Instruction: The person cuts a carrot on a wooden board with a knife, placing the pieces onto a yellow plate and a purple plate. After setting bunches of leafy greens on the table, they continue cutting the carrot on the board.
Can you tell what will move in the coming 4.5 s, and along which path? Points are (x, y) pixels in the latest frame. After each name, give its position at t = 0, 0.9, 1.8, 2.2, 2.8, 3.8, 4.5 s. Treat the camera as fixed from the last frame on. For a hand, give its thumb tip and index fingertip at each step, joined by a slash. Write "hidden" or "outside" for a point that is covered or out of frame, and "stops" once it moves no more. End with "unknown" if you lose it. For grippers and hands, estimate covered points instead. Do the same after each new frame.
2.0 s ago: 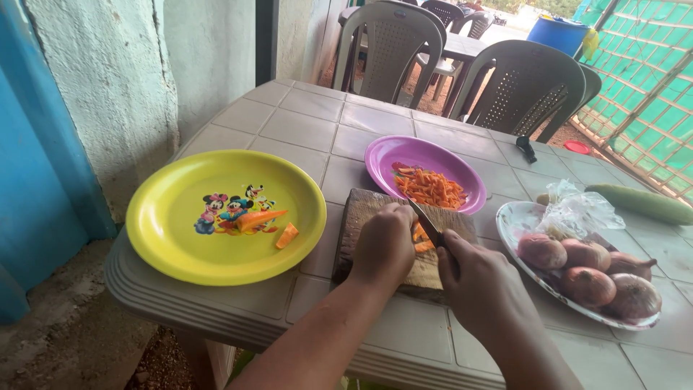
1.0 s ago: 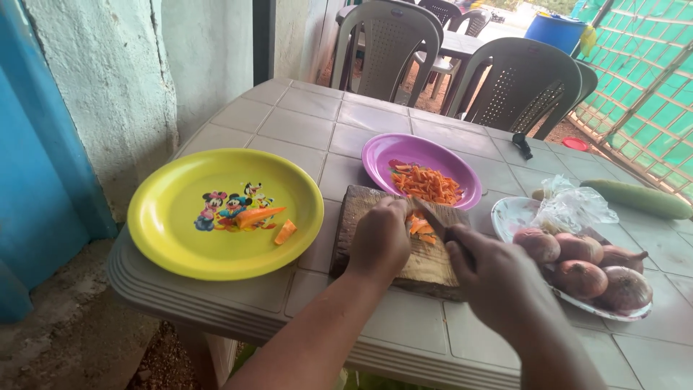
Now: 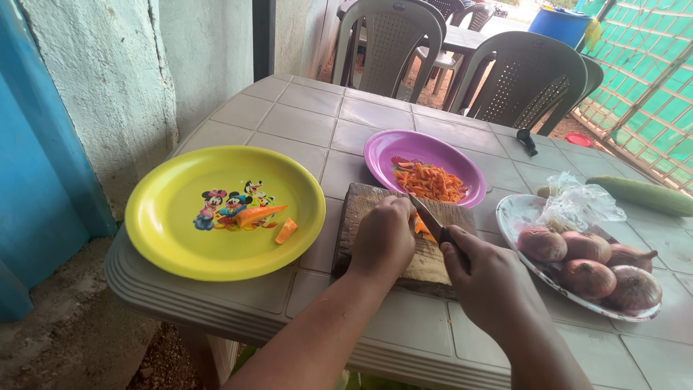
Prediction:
black-handled knife: (435, 227) (441, 230) (417, 239) (434, 228) (419, 220) (430, 230) (416, 227)
right hand: (444, 245)/(449, 231) (448, 248)/(451, 237) (421, 250)/(422, 244) (444, 246)/(447, 234) (423, 235)/(425, 232) (439, 250)/(446, 237) (420, 239)/(421, 236)

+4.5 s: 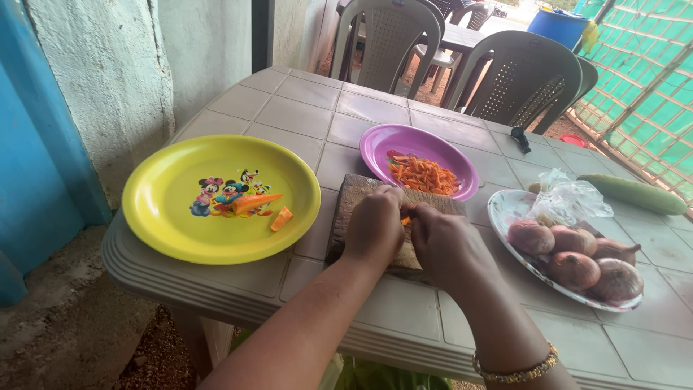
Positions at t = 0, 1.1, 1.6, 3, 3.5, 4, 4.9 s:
black-handled knife: (408, 212) (418, 215) (407, 222) (406, 222) (447, 214) (456, 185) (440, 193)
carrot piece: (406, 221) (407, 217) (407, 212) (408, 212) (411, 213) (420, 216) (418, 219)
left hand: (398, 212)/(402, 208) (393, 209)/(400, 207) (395, 209)/(399, 207) (394, 209)/(400, 208) (393, 209)/(405, 190) (412, 211)/(404, 200) (404, 223)/(407, 216)
right hand: (412, 224)/(413, 221) (424, 229)/(427, 220) (412, 234)/(413, 231) (412, 230)/(413, 228) (451, 235)/(449, 224) (457, 205)/(451, 193) (443, 208)/(434, 206)

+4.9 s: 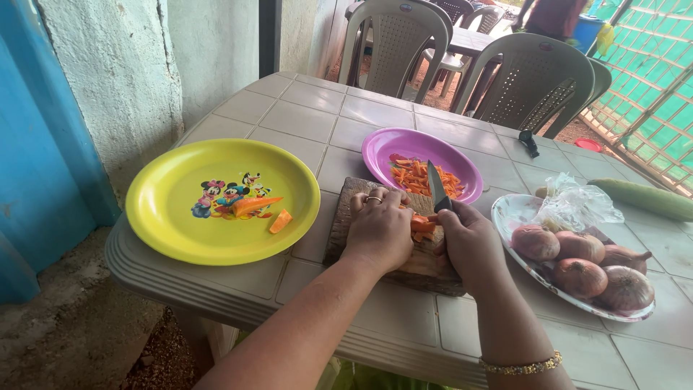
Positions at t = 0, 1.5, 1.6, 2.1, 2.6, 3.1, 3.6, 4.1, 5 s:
black-handled knife: (440, 197) (437, 197) (432, 200) (430, 202) (425, 200) (428, 198) (436, 246) (425, 243) (415, 238)
carrot piece: (418, 224) (417, 226) (415, 224) (418, 232) (407, 228) (409, 231) (411, 233) (411, 240) (409, 230)
left hand: (403, 227)/(406, 221) (406, 219)/(416, 214) (407, 217)/(415, 209) (413, 216)/(413, 219) (411, 238)/(407, 216) (416, 244)/(405, 228) (417, 242)/(402, 232) (416, 242)/(404, 234) (409, 239)/(404, 222)
right hand: (443, 213)/(435, 211) (425, 227)/(429, 211) (424, 226)/(429, 208) (424, 224)/(425, 215) (419, 230)/(424, 217) (427, 220)/(426, 211) (443, 262)/(445, 241) (430, 257)/(428, 241) (426, 256)/(418, 239)

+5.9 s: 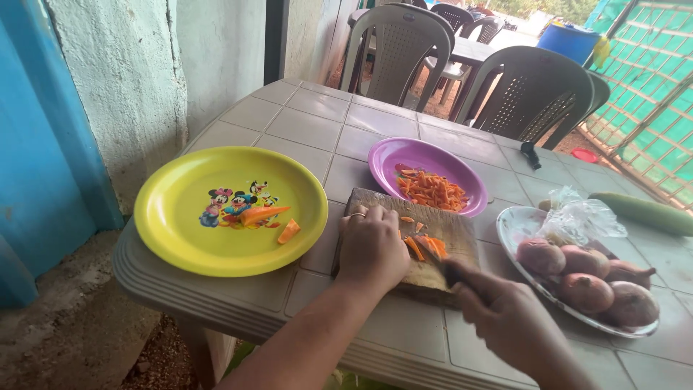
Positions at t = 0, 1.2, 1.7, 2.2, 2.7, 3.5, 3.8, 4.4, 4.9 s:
black-handled knife: (444, 266) (440, 264) (444, 266) (438, 262) (422, 261) (417, 246) (432, 273) (414, 242) (409, 257)
left hand: (396, 236)/(395, 219) (392, 236)/(406, 211) (400, 228)/(402, 220) (407, 233)/(413, 226) (408, 232)/(411, 221) (405, 230)/(403, 228) stops
right hand: (454, 285)/(450, 260) (452, 278)/(451, 256) (452, 283)/(454, 263) (442, 281)/(444, 257) (434, 280)/(425, 261) (427, 273)/(418, 243) (444, 288)/(438, 268) (424, 264)/(421, 237) (420, 273)/(414, 257)

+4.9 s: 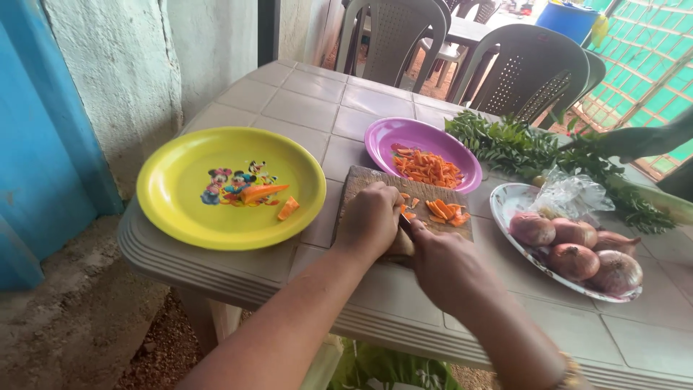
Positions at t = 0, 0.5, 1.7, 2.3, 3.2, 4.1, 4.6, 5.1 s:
black-handled knife: (406, 226) (424, 218) (432, 214) (424, 225) (441, 242) (428, 229) (439, 229) (427, 209)
carrot piece: (405, 213) (398, 197) (397, 201) (397, 202) (397, 202) (402, 200) (403, 202) (411, 190)
left hand: (398, 205)/(398, 202) (401, 202)/(394, 201) (399, 205)/(398, 195) (391, 204)/(389, 197) (399, 209)/(389, 204) (390, 207)/(387, 205) (399, 210)/(388, 204) (386, 194)/(383, 178)
right hand: (416, 240)/(412, 227) (441, 235)/(438, 218) (436, 236)/(437, 216) (433, 242)/(434, 218) (467, 254)/(450, 244) (435, 245)/(433, 220) (459, 243)/(443, 229) (440, 231)/(430, 209)

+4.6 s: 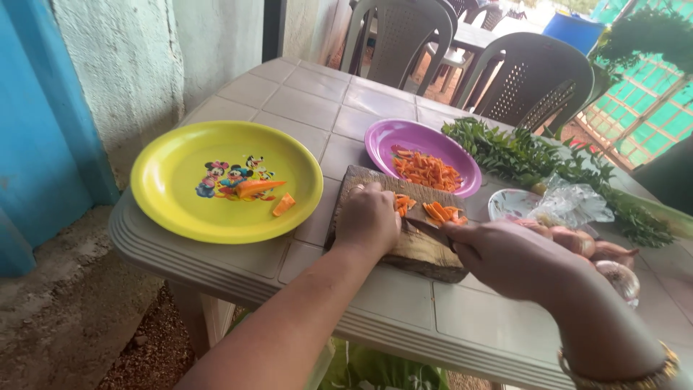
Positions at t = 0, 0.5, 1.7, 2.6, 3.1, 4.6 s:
black-handled knife: (436, 234) (425, 213) (489, 236) (435, 231) (416, 242) (420, 222)
carrot piece: (401, 205) (410, 193) (410, 193) hidden hidden hidden
short carrot chunk: (283, 205) (283, 205) (282, 194) (405, 209) (403, 210) (404, 216)
left hand: (396, 212)/(386, 206) (383, 196)/(381, 179) (276, 193)/(284, 185) (406, 214)/(402, 207) (402, 210)/(401, 204) (401, 203)/(399, 200)
right hand: (456, 249)/(440, 234) (437, 236)/(428, 213) (489, 252)/(487, 230) (440, 260)/(445, 226) (426, 267)/(424, 230) (426, 249)/(426, 212)

